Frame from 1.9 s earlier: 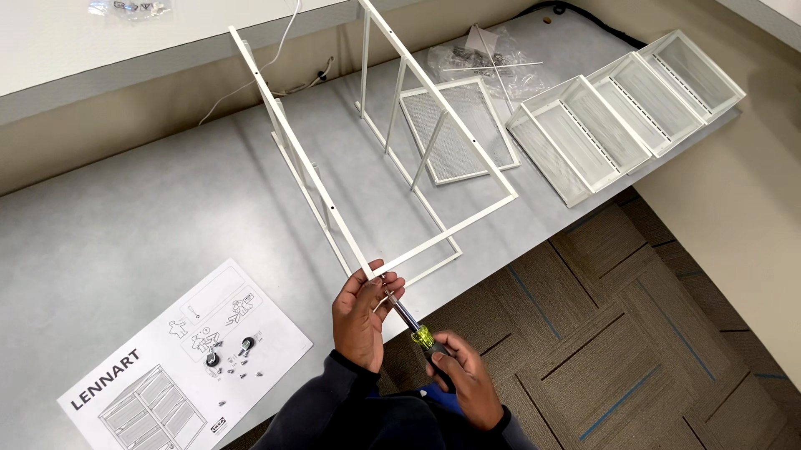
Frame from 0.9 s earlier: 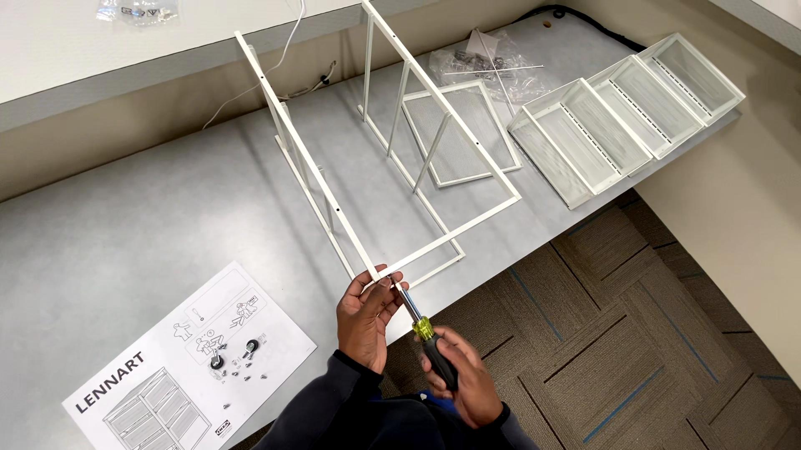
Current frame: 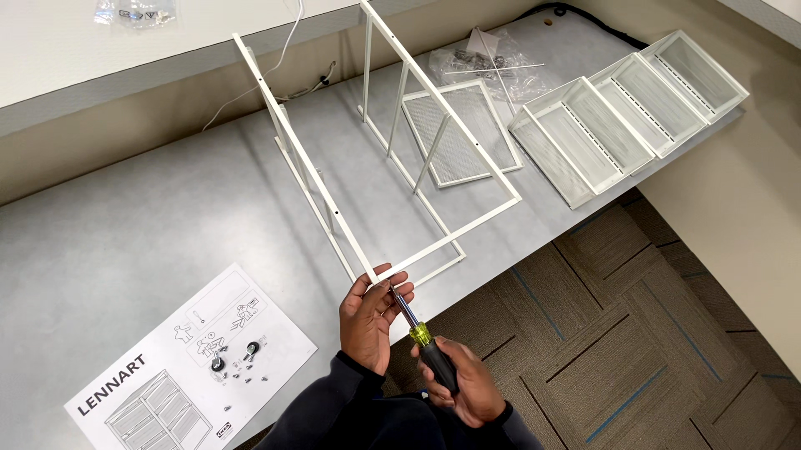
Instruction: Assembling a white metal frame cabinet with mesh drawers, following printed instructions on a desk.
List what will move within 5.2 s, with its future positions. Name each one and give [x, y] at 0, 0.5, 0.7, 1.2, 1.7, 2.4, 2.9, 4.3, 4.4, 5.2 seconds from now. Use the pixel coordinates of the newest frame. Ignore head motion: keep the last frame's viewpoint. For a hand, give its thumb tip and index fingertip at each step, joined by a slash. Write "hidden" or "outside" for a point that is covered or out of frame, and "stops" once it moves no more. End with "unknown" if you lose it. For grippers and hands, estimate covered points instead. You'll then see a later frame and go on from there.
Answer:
yellow and black screwdriver: [422, 336] [421, 336] [426, 337] [423, 336] [424, 336] [421, 365] [428, 354] [542, 228] [549, 203] [524, 202]
white ladder-shaped side frame: [304, 174] [306, 173] [306, 174] [305, 173] [307, 171] [320, 182] [320, 182] [307, 174] [308, 176] [308, 185]
short white metal crossbar: [448, 238] [449, 238] [449, 238] [448, 237] [450, 237] [464, 235] [464, 235] [450, 242] [451, 244] [440, 257]
small metal screw: [390, 286] [390, 287] [392, 283] [392, 286] [392, 283] [377, 328] hidden hidden hidden hidden
left hand: [385, 281]/[388, 270] [388, 279]/[389, 268] [383, 278]/[388, 268] [387, 278]/[388, 267] [386, 277]/[391, 268] [366, 317]/[367, 300] [284, 346]/[268, 330] [366, 248]/[376, 262] [365, 246]/[375, 259] [350, 247]/[363, 260]
right hand: [437, 337]/[411, 353] [431, 345]/[411, 346] [439, 344]/[417, 347] [439, 341]/[411, 351] [437, 339]/[410, 350] [425, 383]/[425, 368] [430, 373]/[434, 358] [520, 209]/[524, 229] [527, 186]/[528, 201] [497, 202]/[504, 205]

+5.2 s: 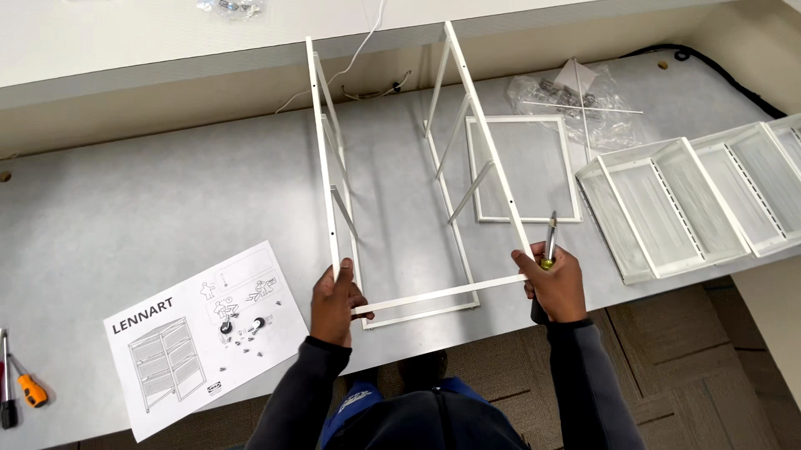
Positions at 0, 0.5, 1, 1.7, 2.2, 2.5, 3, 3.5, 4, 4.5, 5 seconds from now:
yellow and black screwdriver: [547, 262] [542, 266] [541, 271] [544, 267] [556, 329] [528, 351] [461, 315] [358, 278] [504, 300] [568, 297] [514, 394]
white ladder-shaped side frame: [334, 188] [332, 189] [333, 189] [337, 189] [337, 189] [337, 189] [337, 189] [330, 186] [395, 173] [423, 179] [417, 189]
white ladder-shaped side frame: [466, 172] [468, 175] [469, 178] [464, 177] [473, 174] [473, 174] [473, 174] [473, 174] [465, 217] [417, 229] [416, 231]
short white metal crossbar: [441, 292] [436, 293] [448, 296] [470, 348] [305, 369] [196, 380] [163, 362] [152, 365] stops
short white metal crossbar: [422, 315] [421, 316] [422, 318] [423, 319] [423, 319] [423, 319] [423, 319] [423, 319] [381, 347] [365, 345] [373, 345]
left hand: [349, 259]/[358, 275] [340, 292]/[367, 299] [346, 282]/[364, 316] [408, 292]/[416, 314] [218, 390]/[238, 385] outside/[144, 432] [121, 411]/[128, 418] [226, 337]/[219, 326] [324, 287]/[335, 292] [339, 273]/[348, 282] [357, 274]/[365, 287]
right hand: [517, 254]/[526, 259] [512, 255]/[526, 261] [517, 264]/[522, 266] [523, 257]/[526, 266] [552, 304]/[538, 310] [515, 330]/[508, 335] [436, 302]/[430, 314] [343, 287]/[361, 296] [472, 274]/[476, 285] [559, 263]/[544, 276] [521, 372]/[510, 357]

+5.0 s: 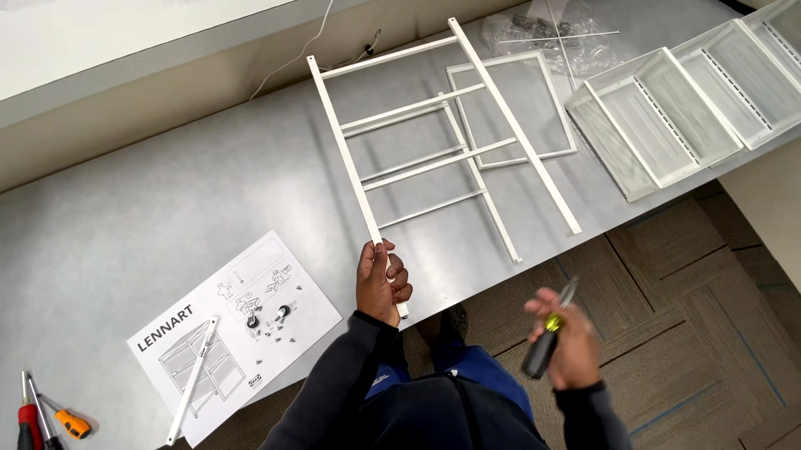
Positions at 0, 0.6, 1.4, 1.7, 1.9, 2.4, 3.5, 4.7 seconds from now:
yellow and black screwdriver: [553, 324] [435, 356] [433, 357] [439, 349] [436, 355] [440, 347] [435, 337] [431, 329]
white ladder-shaped side frame: [419, 148] [428, 140] [428, 133] [424, 127] [431, 128] [430, 122] [429, 119] [427, 114]
white ladder-shaped side frame: [423, 193] [423, 190] [425, 184] [422, 180] [427, 180] [428, 173] [436, 171] [430, 168]
small metal screw: hidden [404, 311] [408, 304] [413, 300] [421, 299] [425, 291] [420, 286] [413, 274]
left hand: [380, 241]/[390, 253] [379, 234]/[388, 243] [381, 228]/[390, 239] [381, 226]/[392, 237] [390, 227]/[400, 238] [394, 219]/[404, 231] [396, 214]/[402, 223] [389, 205]/[396, 214]
right hand: [556, 302]/[542, 291] [436, 358]/[418, 358] [446, 351]/[426, 376] [435, 357]/[438, 355] [440, 345]/[429, 364] [455, 345]/[435, 356] [432, 346]/[416, 344] [447, 335]/[416, 341]

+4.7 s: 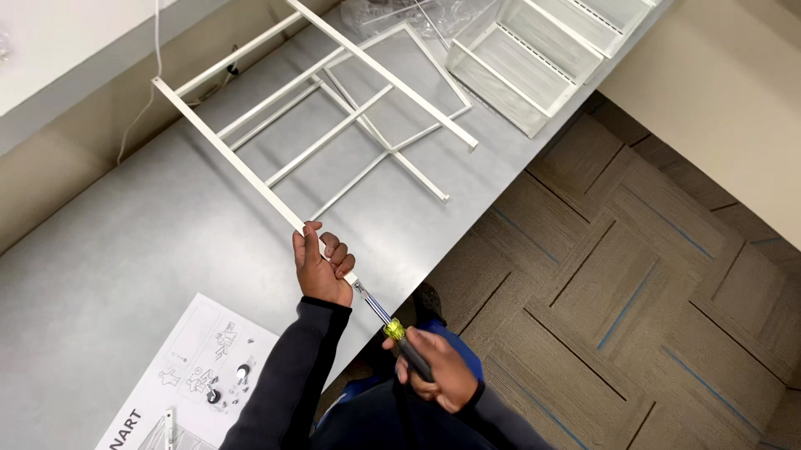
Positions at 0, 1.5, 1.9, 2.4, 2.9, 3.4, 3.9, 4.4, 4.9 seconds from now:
yellow and black screwdriver: [394, 330] [391, 322] [392, 320] [393, 321] [381, 325] [412, 317] [404, 314] [412, 307] [413, 307]
left hand: [305, 226]/[317, 232] [306, 220]/[312, 226] [304, 221]/[312, 228] [303, 219]/[311, 224] [305, 220]/[314, 224] [307, 221]/[316, 221] [346, 360]/[340, 379] [278, 349]/[285, 347] [304, 338]/[299, 340]
right hand: [411, 329]/[385, 348] [403, 332]/[389, 341] [407, 332]/[397, 343] [386, 342]/[406, 328] [398, 324]/[394, 321] [418, 337]/[415, 320] [385, 317]/[380, 317] [394, 314]/[392, 310] [397, 318]/[395, 313]

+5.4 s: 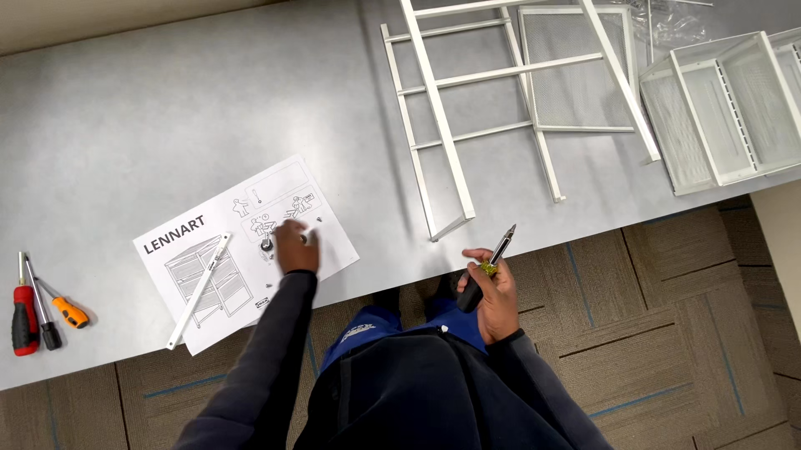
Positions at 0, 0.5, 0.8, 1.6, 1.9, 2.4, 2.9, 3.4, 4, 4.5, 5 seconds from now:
yellow and black screwdriver: [488, 269] [477, 230] [472, 233] [487, 241] [503, 246] [497, 246] [505, 252] [520, 258] [534, 266] [580, 303] [584, 310]
white ladder-shaped side frame: [511, 53] [511, 50] [520, 49] [695, 63] [610, 14] [184, 6] [267, 138] [233, 89] [250, 86] [254, 77] [262, 85]
left hand: [313, 232]/[303, 229] [445, 143]/[456, 162] [454, 123]/[465, 148] [491, 222]/[478, 283] [241, 368]/[254, 428] [144, 384]/[163, 430] [175, 205]/[151, 248] [153, 130]/[140, 153] [187, 167]/[161, 163] [194, 156]/[178, 151] [210, 162]/[200, 159]
right hand: [470, 262]/[470, 255] [465, 222]/[465, 217] [461, 225]/[460, 220] [475, 234]/[477, 232] [492, 234]/[489, 236] [488, 234]/[482, 236] [501, 239]/[492, 240] [520, 244]/[509, 246] [536, 251]/[521, 248] [577, 289]/[562, 284] [580, 298]/[564, 292]

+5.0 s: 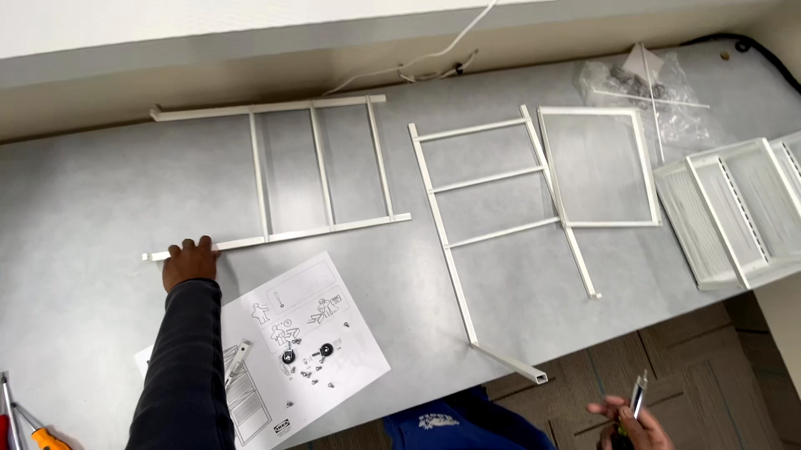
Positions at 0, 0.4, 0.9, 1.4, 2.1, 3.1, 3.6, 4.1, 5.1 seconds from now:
yellow and black screwdriver: [628, 425] [608, 408] [531, 413] [555, 432] outside outside outside outside outside
white ladder-shaped side frame: [497, 215] [497, 215] [497, 215] [513, 209] [576, 233] [574, 240] [568, 246] [568, 245] [558, 243]
short white metal crossbar: [508, 361] [508, 361] [500, 353] [549, 325] [675, 325] [670, 339] [665, 352] [667, 355] [631, 358]
left hand: [216, 251]/[204, 247] [256, 240]/[239, 231] [496, 352]/[495, 351] [523, 332]/[520, 350] [632, 352]/[601, 366] [636, 362]/[606, 376] [634, 374]/[604, 387] [639, 382]/[607, 391] [610, 382]/[582, 392]
right hand: [623, 411]/[604, 401] [596, 402]/[586, 386] [527, 417]/[518, 406] [558, 443]/[548, 416] outside outside outside outside outside

